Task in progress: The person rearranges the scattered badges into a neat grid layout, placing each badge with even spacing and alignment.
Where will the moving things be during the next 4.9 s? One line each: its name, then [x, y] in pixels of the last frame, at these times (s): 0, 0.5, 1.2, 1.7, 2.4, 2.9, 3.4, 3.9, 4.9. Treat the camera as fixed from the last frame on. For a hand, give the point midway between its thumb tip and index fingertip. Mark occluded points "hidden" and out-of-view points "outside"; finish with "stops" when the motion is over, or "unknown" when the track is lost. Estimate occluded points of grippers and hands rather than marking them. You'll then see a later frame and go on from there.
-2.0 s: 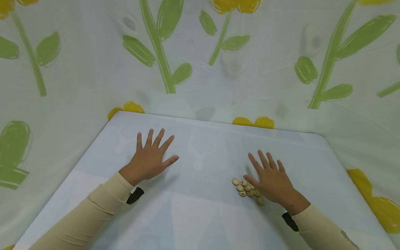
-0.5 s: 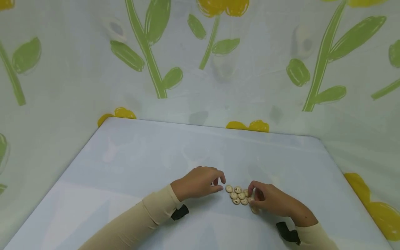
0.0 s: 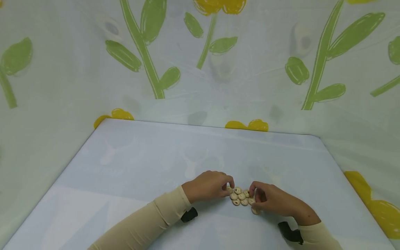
round wooden badge: [229, 190] [230, 189] [229, 189] [226, 190] [215, 175] [210, 171] stops
left hand: [230, 193] [230, 193] [229, 192] [225, 191] [215, 176] [209, 172] stops

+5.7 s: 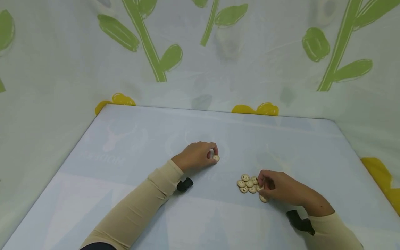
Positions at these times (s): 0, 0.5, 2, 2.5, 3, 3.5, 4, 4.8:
round wooden badge: [241, 183] [241, 183] [241, 183] [240, 185] [237, 186] [234, 184] [224, 164] [209, 156]
left hand: [215, 160] [216, 159] [240, 186] [239, 187] [238, 187] [234, 185] [224, 165] [208, 157]

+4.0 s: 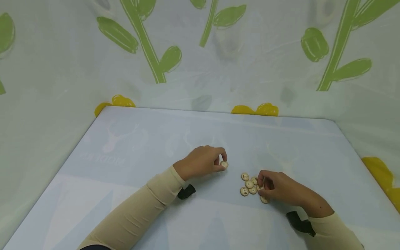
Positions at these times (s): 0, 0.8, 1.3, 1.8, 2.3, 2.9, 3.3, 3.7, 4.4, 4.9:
round wooden badge: [224, 165] [208, 157] stops
left hand: [224, 166] [208, 158] [205, 157] [205, 158] [205, 158] [205, 157] [207, 155] [215, 158] [231, 176] [239, 188]

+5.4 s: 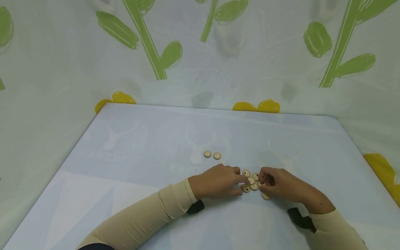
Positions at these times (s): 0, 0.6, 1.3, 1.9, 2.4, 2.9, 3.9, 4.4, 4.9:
round wooden badge with dark mark: [246, 188] [246, 189] [239, 191] [238, 191] [238, 185] [224, 172] [205, 154] [200, 152] [199, 152]
left hand: [244, 191] [244, 195] [240, 192] [237, 193] [236, 188] [224, 173] [203, 156] [200, 153] [198, 154]

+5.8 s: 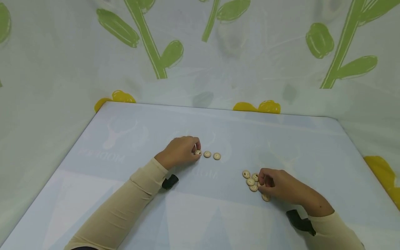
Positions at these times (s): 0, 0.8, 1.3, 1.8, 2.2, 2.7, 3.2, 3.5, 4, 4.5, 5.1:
left hand: [197, 154] [197, 154] [197, 154] [197, 154] [198, 153] [201, 153] [205, 155] [205, 156] [206, 155] [210, 158] [215, 162]

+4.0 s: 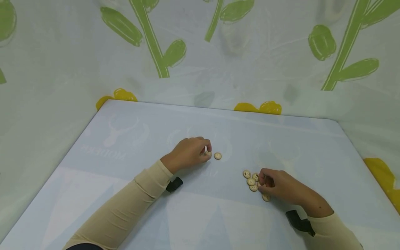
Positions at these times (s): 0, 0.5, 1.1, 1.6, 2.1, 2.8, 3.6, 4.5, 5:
left hand: [208, 155] [211, 158] [216, 161] [220, 165] [226, 170] [245, 178] [247, 175] [245, 177] [243, 178]

